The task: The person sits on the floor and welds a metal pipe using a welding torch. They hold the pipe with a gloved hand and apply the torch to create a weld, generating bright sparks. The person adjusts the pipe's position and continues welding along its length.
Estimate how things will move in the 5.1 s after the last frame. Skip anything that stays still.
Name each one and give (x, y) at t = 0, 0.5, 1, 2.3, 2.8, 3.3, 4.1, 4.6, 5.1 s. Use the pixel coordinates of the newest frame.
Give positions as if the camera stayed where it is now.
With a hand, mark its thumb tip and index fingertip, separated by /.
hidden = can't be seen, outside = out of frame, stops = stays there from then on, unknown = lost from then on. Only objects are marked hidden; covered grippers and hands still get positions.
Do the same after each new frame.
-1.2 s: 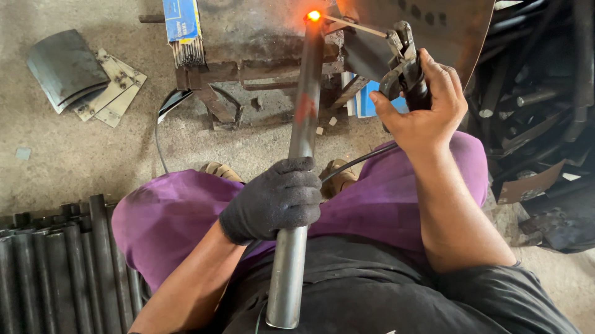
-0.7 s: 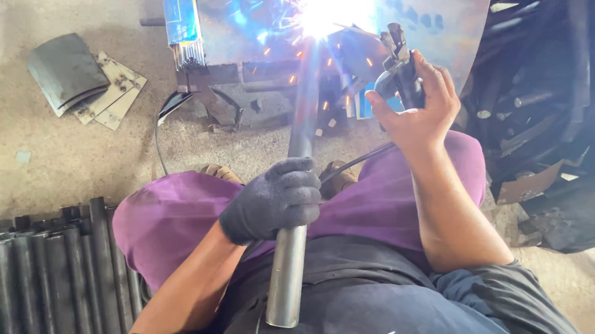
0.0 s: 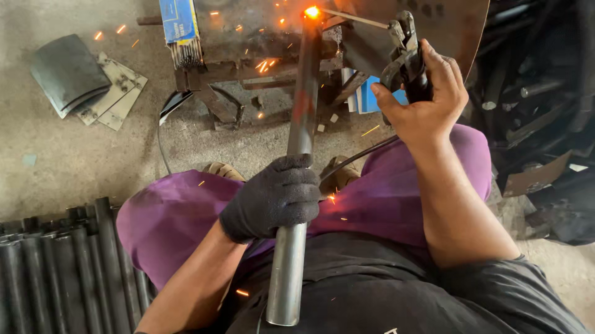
welding electrode holder with rod: (409, 58) (409, 58) (420, 52) (405, 61) (412, 59) (405, 60) (410, 59) (402, 62) (404, 60)
left hand: (308, 219)/(316, 212) (310, 221)/(316, 212) (309, 217)/(315, 212) (309, 221)/(316, 215) (309, 218)/(316, 213) (307, 221)/(316, 213) (309, 216)/(313, 210) (307, 212)/(308, 206) (310, 208)/(304, 201)
right hand: (377, 84)/(423, 46) (378, 84)/(420, 46) (383, 80)/(434, 41) (376, 86)/(418, 47) (379, 84)/(425, 45) (377, 87)/(419, 46) stops

